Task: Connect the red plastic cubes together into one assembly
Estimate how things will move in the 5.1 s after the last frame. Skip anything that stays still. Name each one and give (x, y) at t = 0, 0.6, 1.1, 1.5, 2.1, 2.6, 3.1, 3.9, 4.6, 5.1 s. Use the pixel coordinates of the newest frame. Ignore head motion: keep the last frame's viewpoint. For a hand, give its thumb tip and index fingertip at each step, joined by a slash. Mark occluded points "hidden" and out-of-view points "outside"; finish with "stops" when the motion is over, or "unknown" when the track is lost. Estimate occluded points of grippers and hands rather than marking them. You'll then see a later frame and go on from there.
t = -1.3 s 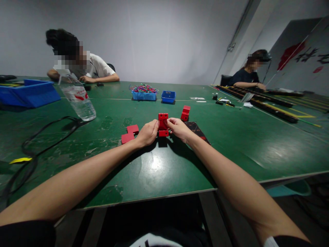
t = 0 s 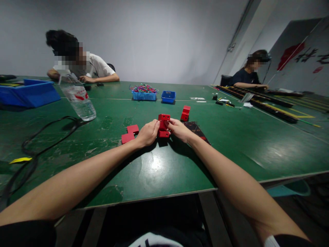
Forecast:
red U-shaped plastic base: (164, 126) (167, 121) (166, 120) (166, 116) (164, 115) (160, 121) (165, 121) (161, 122) (167, 127) (163, 127)
left hand: (160, 122)/(159, 129) (164, 124)/(162, 130) (167, 128)/(162, 132) (165, 127)/(160, 119) (163, 124)/(157, 114) (166, 128)/(156, 112) (164, 131)/(161, 115) (160, 127)/(156, 121) (165, 135)/(165, 121) (163, 132)/(166, 125)
right hand: (161, 122)/(162, 125) (165, 117)/(167, 119) (166, 118)/(167, 118) (167, 112)/(166, 114) (166, 114)/(165, 118) (162, 127)/(160, 125) (167, 126)/(165, 117) (159, 129)/(160, 118) (173, 130)/(167, 123) (165, 132)/(164, 130)

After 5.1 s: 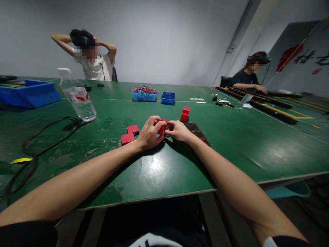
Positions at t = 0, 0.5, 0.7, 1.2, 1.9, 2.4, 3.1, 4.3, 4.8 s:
red U-shaped plastic base: (163, 128) (162, 128) (162, 126) (169, 123) (169, 124) (170, 124) (171, 122) (159, 127) (160, 126)
red plastic block with metal pins: (133, 130) (133, 130) (133, 130) (133, 130) (129, 129) (145, 132) (169, 136) (172, 130) (173, 120)
left hand: (163, 133)/(166, 126) (163, 135)/(170, 131) (168, 136)/(173, 133) (164, 133)/(163, 121) (159, 134)/(146, 124) (161, 134)/(164, 132) (164, 136)/(165, 132) (165, 136)/(154, 116) (165, 136)/(155, 116)
right hand: (165, 132)/(164, 130) (163, 122)/(163, 122) (163, 125)/(164, 121) (169, 120)/(167, 119) (168, 121)/(166, 119) (168, 121)/(166, 119) (170, 119)/(168, 117) (170, 137)/(163, 126) (171, 126)/(169, 116)

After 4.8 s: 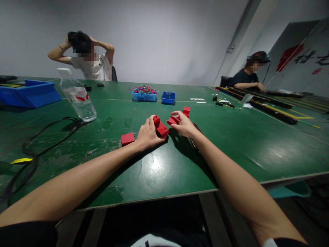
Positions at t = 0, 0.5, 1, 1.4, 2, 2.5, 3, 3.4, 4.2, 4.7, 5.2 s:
red plastic block with metal pins: (173, 121) (170, 119) (172, 118) (173, 120) (171, 118) (174, 118) (174, 118) (172, 116) (179, 116) (178, 118) (176, 118)
left hand: (166, 136)/(155, 116) (166, 137)/(156, 116) (167, 137)/(158, 116) (167, 138)/(161, 116) (168, 138)/(161, 117) (168, 139)/(163, 116) (168, 140)/(164, 116) stops
right hand: (171, 126)/(170, 117) (167, 123)/(171, 112) (176, 111)/(171, 114) (174, 112)/(173, 116) (171, 115)/(170, 115) (177, 110)/(173, 116) (173, 113)/(173, 114) (171, 113)/(171, 114) (183, 107)/(176, 116) (167, 117)/(175, 116) (177, 107)/(176, 115)

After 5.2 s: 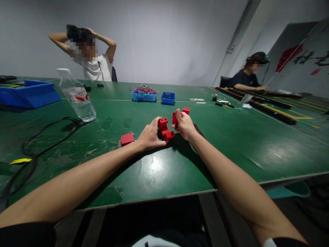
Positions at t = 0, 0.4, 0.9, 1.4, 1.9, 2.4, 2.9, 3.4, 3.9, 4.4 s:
red plastic block with metal pins: (175, 119) (171, 124) (172, 121) (169, 125) stops
right hand: (176, 107)/(176, 115) (167, 113)/(173, 117) (171, 115)/(175, 114) (167, 116)/(169, 117) (167, 115)/(167, 120) (167, 117)/(166, 116) (167, 116)/(170, 118) (167, 117)/(169, 119) stops

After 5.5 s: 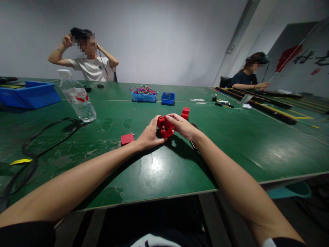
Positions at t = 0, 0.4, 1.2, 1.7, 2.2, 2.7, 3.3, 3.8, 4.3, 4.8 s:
red plastic block with metal pins: (127, 139) (127, 139) (127, 139) (127, 139) (127, 139) (127, 139) (127, 139) (137, 135) (146, 131) (154, 127)
left hand: (167, 139)/(164, 116) (167, 139)/(164, 117) (167, 139)/(164, 116) (167, 139)/(164, 117) (167, 140)/(164, 117) (166, 140)/(164, 117) (168, 142)/(163, 119) (159, 139)/(143, 127) (155, 134)/(148, 130) (158, 132)/(158, 119)
right hand: (166, 117)/(165, 118) (166, 117)/(165, 117) (166, 117)/(166, 118) (166, 119)/(163, 120) (164, 122)/(166, 122) (163, 121)/(168, 124) (162, 122)/(161, 122) (163, 121)/(162, 123) (161, 124)/(160, 123) (160, 128)/(159, 121)

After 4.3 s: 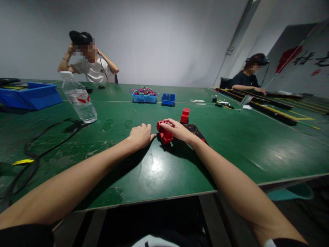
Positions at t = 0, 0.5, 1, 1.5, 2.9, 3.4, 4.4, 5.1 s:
red plastic block with metal pins: (146, 131) (155, 128) (158, 124) (159, 122) (170, 116) (172, 117) (175, 121) (174, 124)
left hand: (156, 135)/(148, 130) (158, 133)/(158, 120) (161, 129)/(162, 118) (163, 126)/(163, 118) (168, 140)/(163, 121) stops
right hand: (161, 124)/(160, 124) (160, 129)/(159, 122) (161, 128)/(160, 122) (162, 126)/(161, 122) (167, 118)/(173, 110) (170, 116)/(172, 115) (170, 114)/(174, 115) (168, 120)/(173, 115)

